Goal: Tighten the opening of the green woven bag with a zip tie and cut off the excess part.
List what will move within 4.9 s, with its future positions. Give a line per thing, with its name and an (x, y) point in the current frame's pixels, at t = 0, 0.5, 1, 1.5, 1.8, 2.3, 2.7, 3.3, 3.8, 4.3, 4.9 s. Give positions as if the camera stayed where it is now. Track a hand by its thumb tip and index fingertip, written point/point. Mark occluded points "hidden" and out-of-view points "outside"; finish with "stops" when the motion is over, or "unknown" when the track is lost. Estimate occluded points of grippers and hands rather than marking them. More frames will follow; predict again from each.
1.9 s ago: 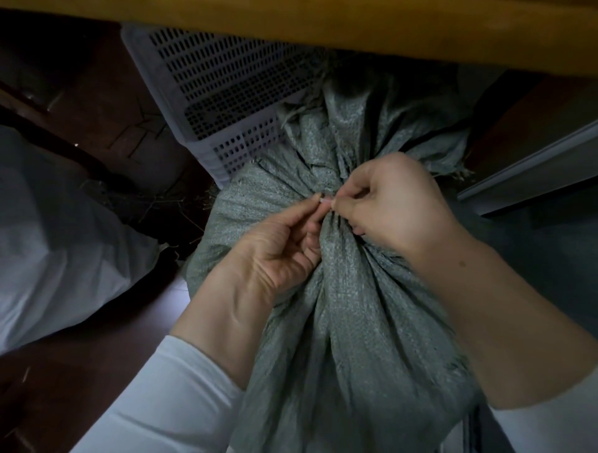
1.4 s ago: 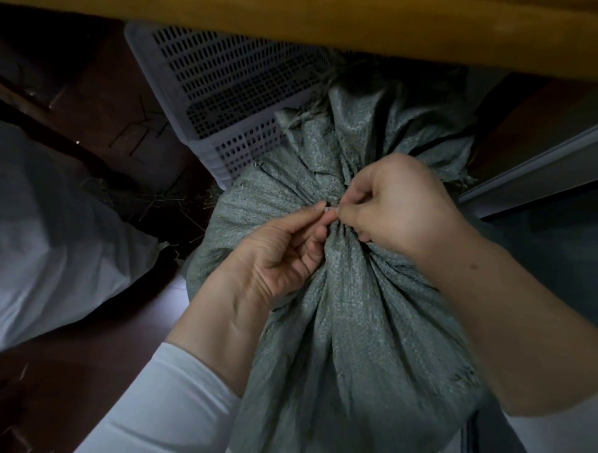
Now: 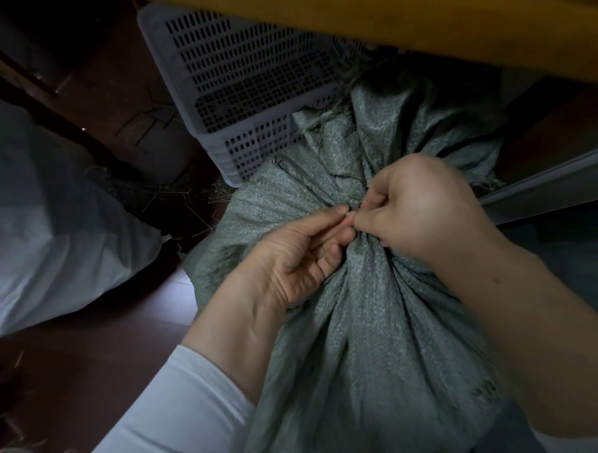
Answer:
green woven bag: (360, 285) (361, 285) (360, 286) (360, 284) (364, 281) (358, 278) (360, 282) (368, 282) (375, 285) (375, 287) (367, 289)
white zip tie: (352, 212) (354, 212) (352, 203) (351, 205) (364, 208) (348, 204) (347, 206) (363, 210) (362, 206) (368, 205) (371, 205)
left hand: (348, 215)/(356, 223) (354, 208)/(356, 214) (348, 204)/(353, 207) (346, 199)/(352, 211) (349, 202)/(352, 214) (332, 199)/(343, 213) (332, 196)/(329, 209) (347, 198)/(346, 203) (357, 217)/(357, 184) (373, 210)/(356, 197) (369, 203)/(355, 218)
right hand: (348, 207)/(358, 210) (350, 207)/(356, 203) (356, 196)/(357, 196) (356, 200)/(360, 202) (385, 209)/(373, 199) (369, 209)/(364, 199) (339, 198)/(334, 188) (359, 212)/(364, 201) (370, 203)/(369, 198) (373, 205)/(371, 197) (367, 207)/(374, 197)

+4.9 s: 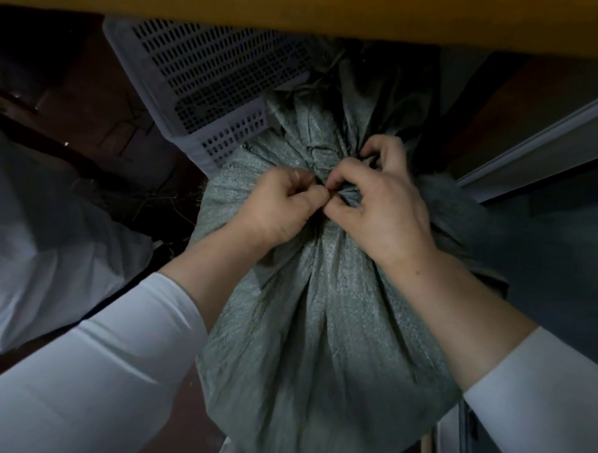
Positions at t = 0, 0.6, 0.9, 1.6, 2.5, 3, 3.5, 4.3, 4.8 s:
green woven bag: (332, 276) (334, 273) (334, 266) (331, 263) (348, 265) (340, 268) (341, 277) (338, 278) (347, 302)
white zip tie: (329, 192) (337, 193) (335, 171) (337, 187) (348, 176) (341, 194) (346, 191) (346, 194) (369, 193)
left hand: (328, 191)/(312, 207) (334, 193)/(322, 207) (336, 171)/(323, 192) (289, 171)/(279, 198) (348, 176)/(334, 200) (341, 191)/(323, 216) (342, 175)/(330, 174) (355, 186)/(322, 216) (350, 195)/(317, 182)
right hand: (325, 195)/(332, 184) (336, 197)/(338, 190) (330, 181)/(332, 172) (344, 191)/(345, 188) (345, 188)/(345, 167) (328, 201)/(333, 193) (359, 191)/(354, 186) (339, 202)/(354, 196) (392, 230)/(376, 196)

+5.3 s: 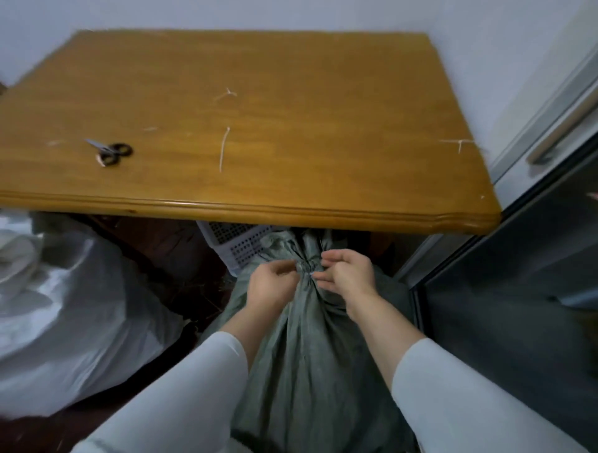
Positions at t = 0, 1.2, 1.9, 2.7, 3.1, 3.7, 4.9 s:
green woven bag: (313, 350) (299, 364) stops
white zip tie: (310, 273) hidden hidden (322, 277) (313, 269) (313, 270) hidden
black-handled scissors: (109, 151) (89, 141) (212, 199) (328, 311) (323, 305) (322, 292) (221, 171)
left hand: (295, 270)/(293, 260) (90, 156)/(89, 151) (235, 201)/(230, 209) (322, 274)/(323, 271) (318, 258)/(315, 260) (319, 262)/(316, 261) (179, 157)/(184, 151)
right hand: (334, 272)/(322, 256) (106, 161)/(124, 152) (227, 228)/(222, 230) (316, 315)/(322, 340) (318, 312)/(339, 327) (319, 300)/(339, 302) (224, 180)/(237, 177)

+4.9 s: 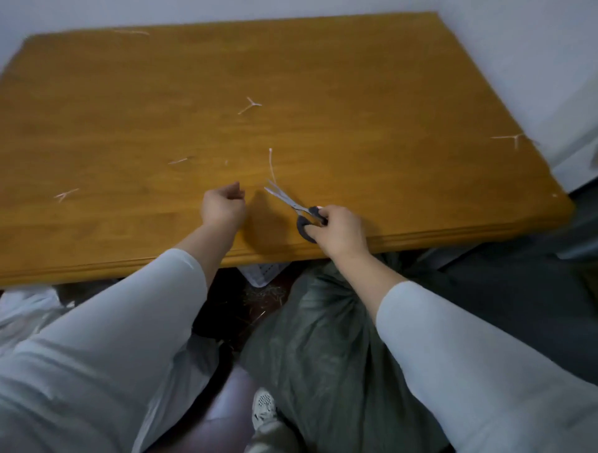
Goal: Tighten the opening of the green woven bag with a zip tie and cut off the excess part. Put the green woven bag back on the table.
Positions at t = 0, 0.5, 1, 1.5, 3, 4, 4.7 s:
green woven bag: (336, 360) (336, 360) (336, 360) (336, 360) (369, 383) outside hidden
black-handled scissors: (299, 210) (246, 201) (250, 204) (250, 204) (250, 204) (250, 204) hidden
left hand: (242, 199)/(240, 188) (211, 196)/(223, 187) (263, 250)/(281, 246) (365, 328)/(358, 322) (330, 328)/(325, 329) outside unknown
right hand: (305, 220)/(312, 212) (250, 210)/(265, 197) (335, 245)/(331, 232) (423, 322)/(418, 324) (397, 333)/(395, 335) outside unknown

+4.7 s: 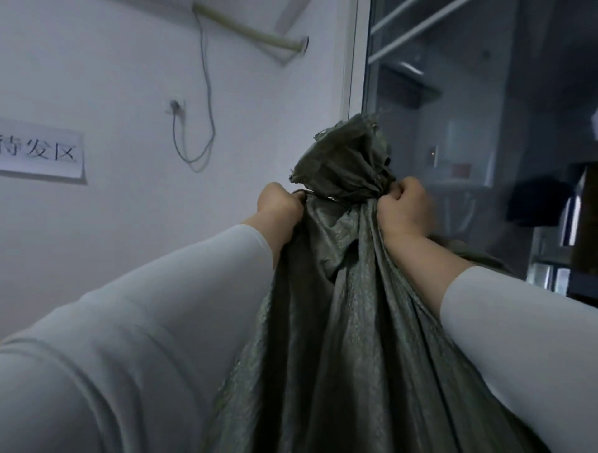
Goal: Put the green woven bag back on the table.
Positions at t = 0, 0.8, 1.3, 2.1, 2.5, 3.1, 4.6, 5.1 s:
green woven bag: (350, 322) (261, 222) (244, 220) (235, 263) (246, 239) (236, 265) (241, 280) (236, 288)
left hand: (302, 188)/(291, 204) (236, 133)/(232, 144) (229, 156)/(228, 165) (226, 234)/(212, 226) (223, 208)/(223, 206) (227, 221)/(210, 216) (244, 235)/(234, 224) (214, 246)/(200, 235)
right hand: (398, 186)/(394, 191) (293, 145)/(290, 148) (271, 163)/(270, 165) (247, 205)/(248, 208) (260, 187)/(259, 189) (250, 204)/(250, 207) (238, 222)/(240, 219) (215, 238)/(217, 230)

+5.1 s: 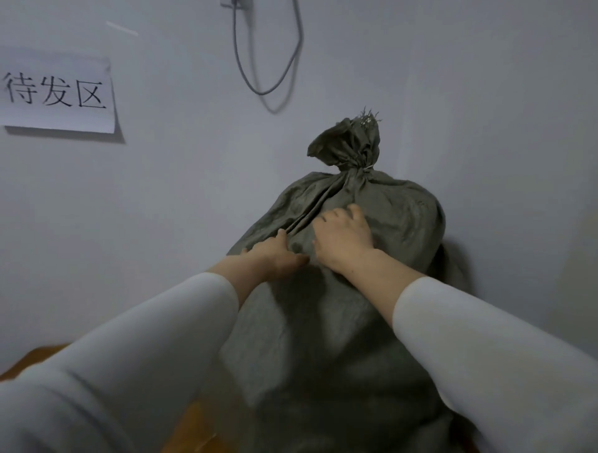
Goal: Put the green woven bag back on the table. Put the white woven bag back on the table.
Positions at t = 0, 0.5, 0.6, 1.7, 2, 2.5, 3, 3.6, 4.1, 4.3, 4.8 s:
green woven bag: (341, 304) (345, 289) (341, 298) (161, 399) (161, 399) (161, 399) (161, 399) (161, 399) (161, 399) (161, 399) hidden
left hand: (309, 256)/(280, 226) (138, 423)/(145, 387) outside/(93, 433) unknown
right hand: (311, 239)/(315, 217) (156, 423)/(176, 383) outside/(136, 428) unknown

